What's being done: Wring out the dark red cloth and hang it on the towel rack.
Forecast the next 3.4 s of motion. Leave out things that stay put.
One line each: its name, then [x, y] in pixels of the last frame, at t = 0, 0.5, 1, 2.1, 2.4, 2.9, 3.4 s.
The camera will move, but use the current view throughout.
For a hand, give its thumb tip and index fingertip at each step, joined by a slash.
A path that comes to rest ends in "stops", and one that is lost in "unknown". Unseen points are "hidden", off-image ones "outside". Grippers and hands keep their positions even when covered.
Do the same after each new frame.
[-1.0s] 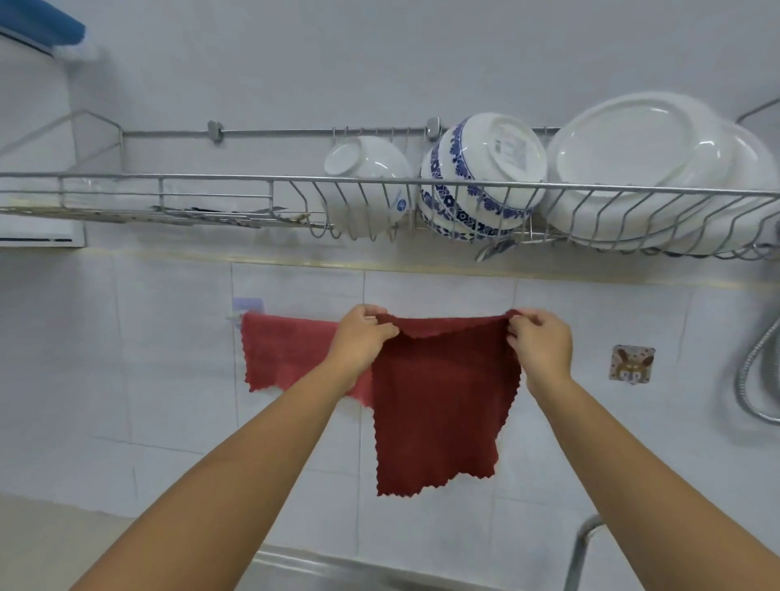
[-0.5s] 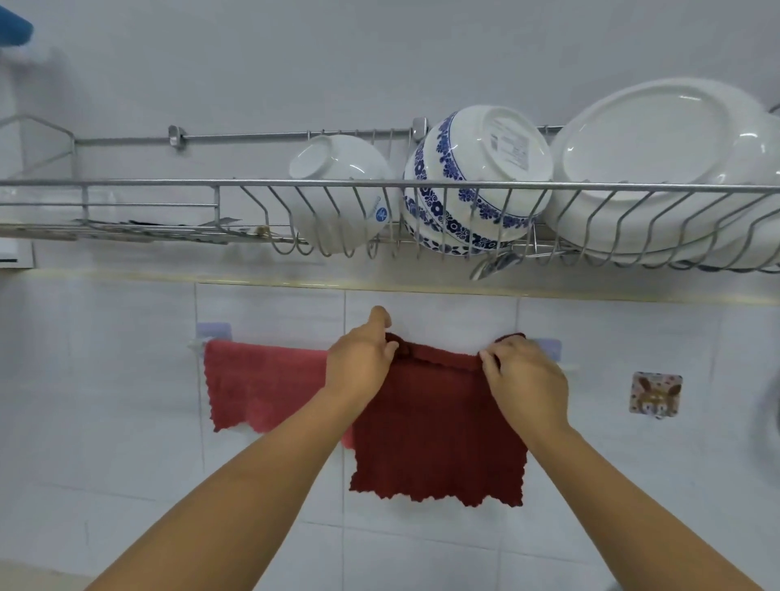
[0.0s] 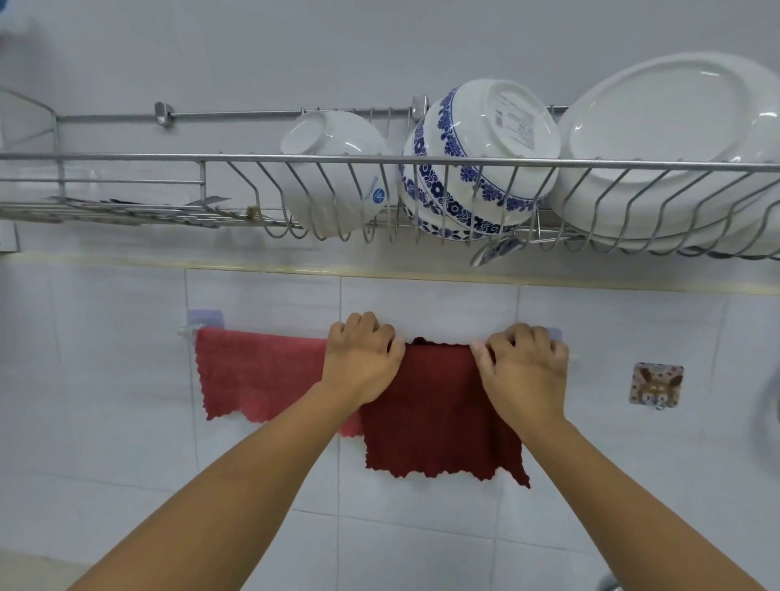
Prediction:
dark red cloth: [441, 411] [441, 414] [440, 406] [438, 394] stops
left hand: [394, 333]/[385, 340] [391, 341]/[381, 337] [365, 346]/[362, 357] [390, 364]/[378, 328] [388, 364]/[374, 328] [391, 366]/[379, 328] [394, 369]/[379, 331]
right hand: [484, 345]/[500, 358] [488, 342]/[503, 354] [527, 344]/[521, 321] [482, 374]/[510, 335] [492, 382]/[522, 343] [479, 375]/[502, 337] [478, 370]/[500, 337]

